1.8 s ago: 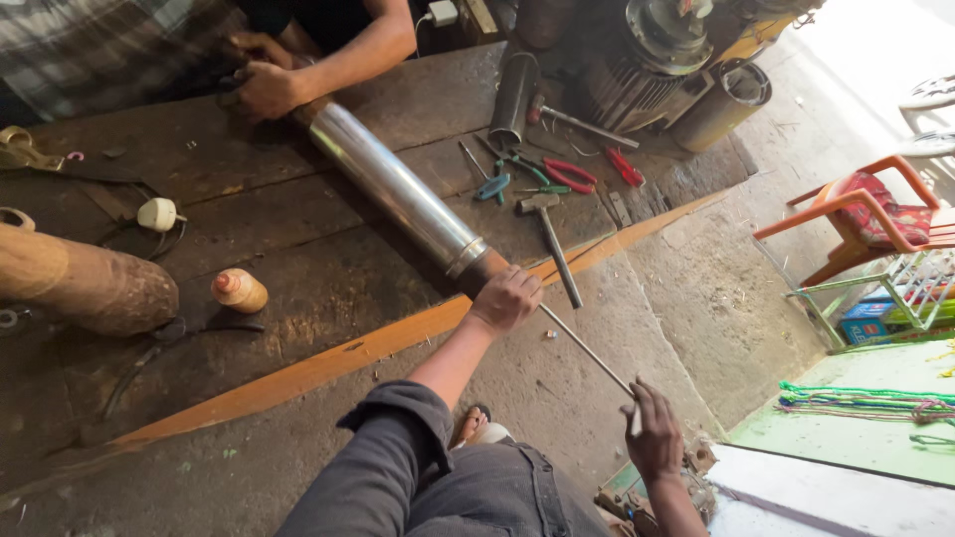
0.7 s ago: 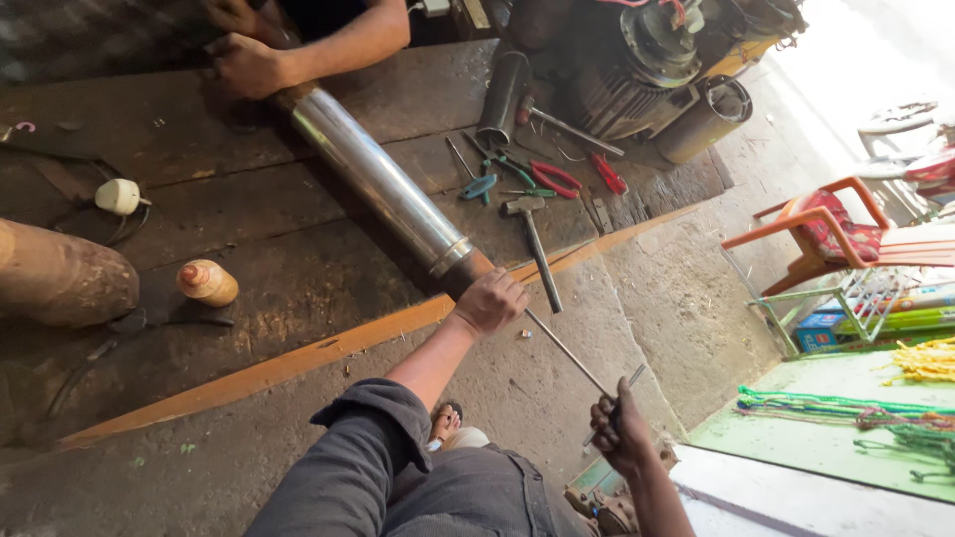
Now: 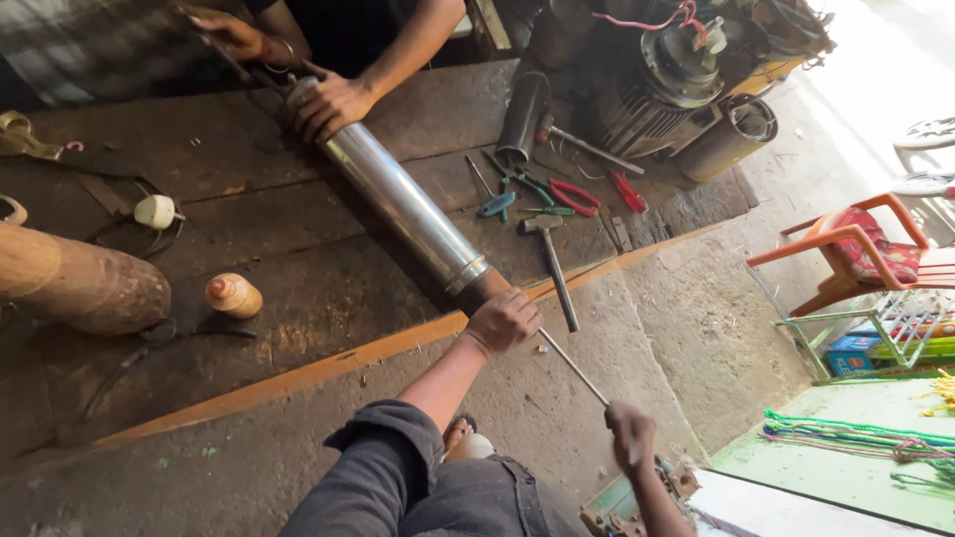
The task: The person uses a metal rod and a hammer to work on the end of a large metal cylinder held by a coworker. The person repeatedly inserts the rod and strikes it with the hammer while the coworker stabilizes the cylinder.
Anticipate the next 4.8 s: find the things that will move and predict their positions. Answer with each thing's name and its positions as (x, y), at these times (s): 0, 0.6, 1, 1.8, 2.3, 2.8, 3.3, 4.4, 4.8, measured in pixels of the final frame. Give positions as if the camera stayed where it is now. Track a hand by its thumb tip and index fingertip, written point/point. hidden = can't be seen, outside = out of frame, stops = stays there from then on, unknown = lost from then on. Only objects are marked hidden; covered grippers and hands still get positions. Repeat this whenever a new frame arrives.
T-handle socket wrench rod: (576, 370) (582, 366) (593, 364) (579, 369) (589, 373) (575, 369) (581, 367) (560, 367) (584, 399)
left hand: (533, 322)/(528, 320) (532, 320)/(525, 322) (534, 318)/(530, 319) (534, 317)/(527, 318) (528, 320)/(522, 319) (528, 324)/(523, 322) (528, 335)/(522, 322) (532, 333)/(527, 324) (512, 350)/(515, 302)
right hand: (609, 402)/(611, 415) (615, 391)/(652, 400) (644, 391)/(638, 396) (632, 388)/(617, 397) (643, 433)/(655, 407) (598, 415)/(611, 403) (619, 400)/(623, 403) (607, 394)/(605, 419) (623, 454)/(614, 443)

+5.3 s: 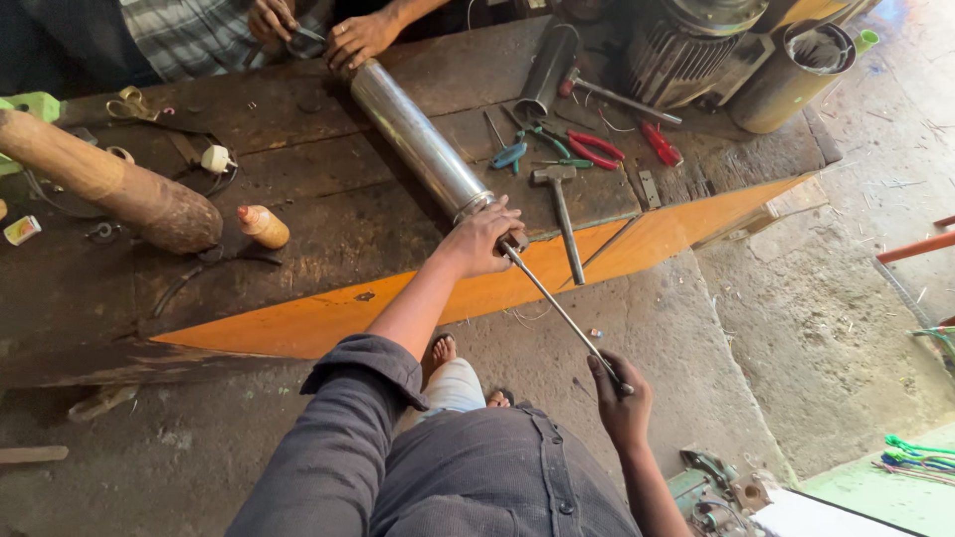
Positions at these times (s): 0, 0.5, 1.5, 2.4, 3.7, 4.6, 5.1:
left hand: (508, 264)/(517, 228) (495, 272)/(531, 238) (494, 282)/(539, 231) (494, 276)/(522, 236) (511, 265)/(527, 243) (497, 245)/(526, 228) (522, 289)/(541, 266)
right hand: (594, 360)/(600, 354) (594, 349)/(587, 356) (594, 364)/(592, 334) (631, 352)/(673, 340) (613, 397)/(640, 352) (592, 350)/(591, 341) (595, 352)/(592, 348)

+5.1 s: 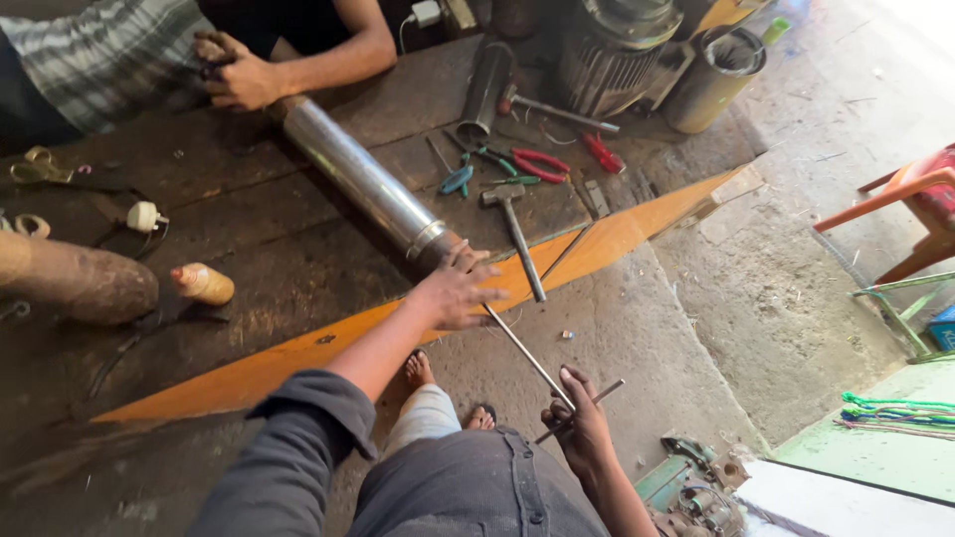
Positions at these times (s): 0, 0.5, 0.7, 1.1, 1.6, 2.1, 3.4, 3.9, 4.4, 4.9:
T-handle socket wrench rod: (527, 355) (527, 335) (517, 331) (524, 334) (526, 343) (542, 329) (526, 331) (529, 338) (536, 332) (531, 340)
left hand: (488, 318)/(503, 293) (485, 305)/(494, 288) (456, 305)/(487, 261) (467, 278)/(486, 262) (462, 303)/(485, 262) (462, 301)/(486, 263) (433, 274)/(466, 239) (426, 279)/(452, 244) (436, 287)/(459, 244) (493, 293)/(488, 293)
right hand: (566, 374)/(564, 369) (563, 393)/(569, 360) (556, 385)/(560, 358) (565, 383)/(548, 386) (557, 380)/(597, 374) (595, 402)/(625, 363) (567, 380)/(565, 373) (562, 387)/(566, 377) (572, 369)/(573, 358) (561, 380)/(565, 374)

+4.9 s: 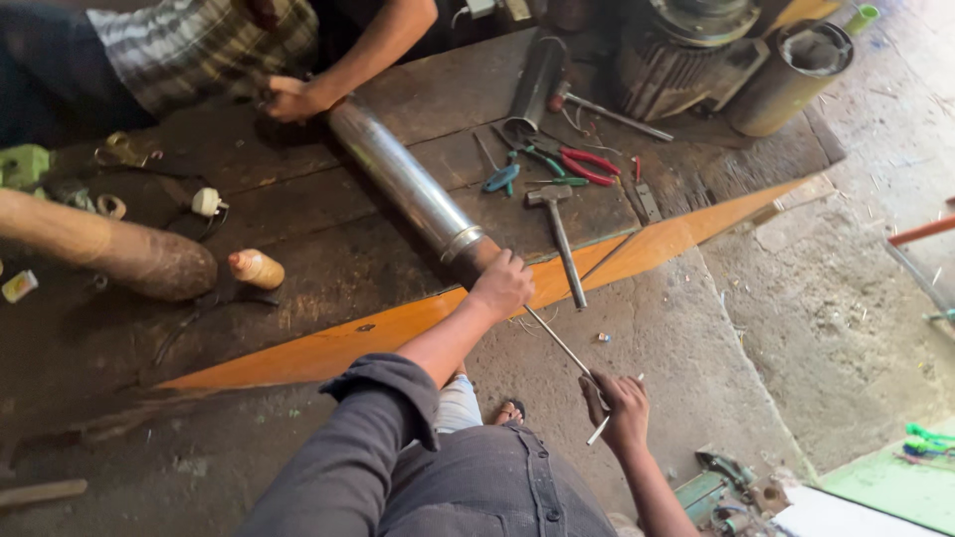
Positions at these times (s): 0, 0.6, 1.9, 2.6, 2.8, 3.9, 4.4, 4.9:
T-handle socket wrench rod: (558, 340) (572, 347) (576, 348) (571, 342) (567, 337) (550, 328) (552, 336) (558, 341)
right hand: (586, 385)/(591, 378) (589, 377)/(637, 379) (625, 365)/(608, 381) (611, 403)/(613, 371) (610, 403)/(600, 361) (571, 375)/(584, 356) (586, 372)/(571, 377) (600, 373)/(586, 385)

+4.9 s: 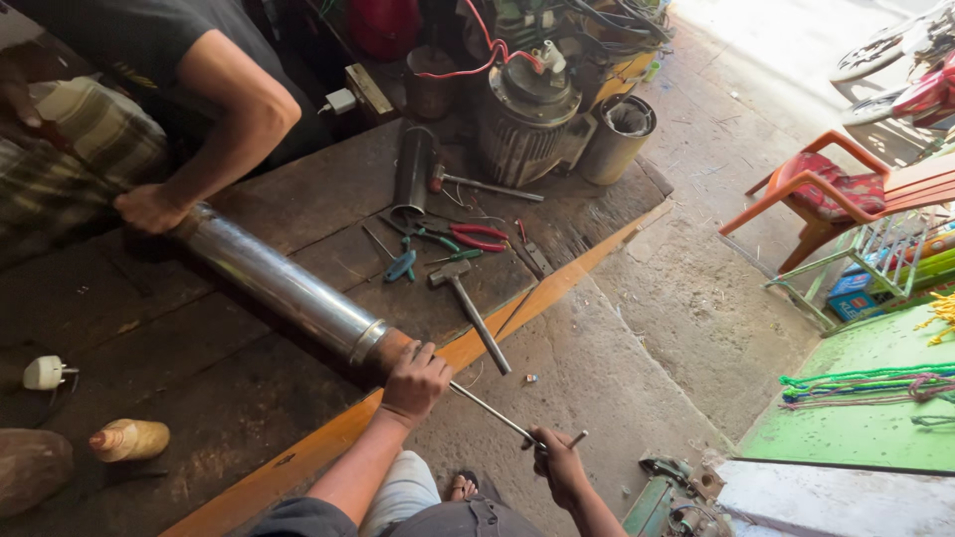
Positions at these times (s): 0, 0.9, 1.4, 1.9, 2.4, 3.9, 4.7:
T-handle socket wrench rod: (489, 410) (510, 430) (358, 412) (380, 270) (391, 277) (384, 290) (386, 286)
steel hammer with metal handle: (472, 312) (472, 312) (464, 320) (492, 421) (447, 452) (384, 446) (413, 480)
left hand: (444, 370)/(438, 372) (472, 410)/(463, 417) (345, 489)/(337, 451) (391, 359)/(367, 300) (383, 358)/(373, 295) (376, 355)/(367, 318) (375, 350)/(364, 309)
right hand: (537, 429)/(528, 446) (570, 422)/(557, 437) (481, 342)/(476, 350) (488, 442)/(487, 432) (439, 428)/(439, 436) (377, 464)/(383, 464) (414, 468)/(412, 466)

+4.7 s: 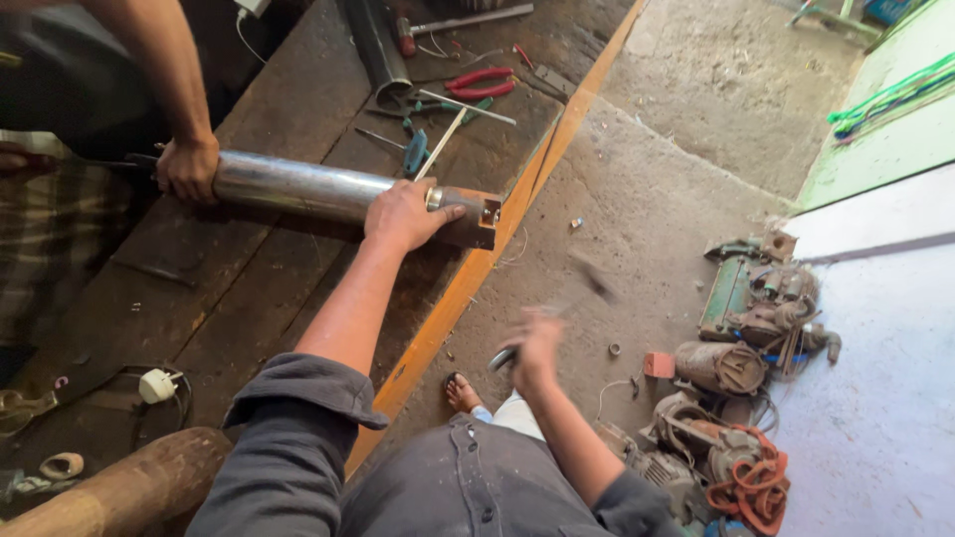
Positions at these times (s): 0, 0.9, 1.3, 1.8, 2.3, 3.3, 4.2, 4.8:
T-handle socket wrench rod: (442, 143) (431, 148) (439, 143) (439, 151) (434, 147) (426, 143) (445, 128) (621, 245)
steel hammer with metal handle: (558, 310) (516, 257) (629, 295) (561, 276) (527, 296) (521, 291) (535, 149) (532, 140)
left hand: (462, 213)/(429, 180) (451, 222)/(422, 185) (461, 217)/(430, 179) (462, 224)/(431, 187) (458, 222)/(427, 186) (454, 221)/(422, 182) (469, 214)/(438, 176) (587, 246)/(588, 246)
right hand: (542, 309)/(539, 308) (499, 279)/(503, 273) (577, 293)/(579, 289) (532, 273)/(532, 275) (532, 300)/(522, 309) (526, 316)/(529, 315) (543, 177)/(554, 160) (669, 260)/(658, 239)

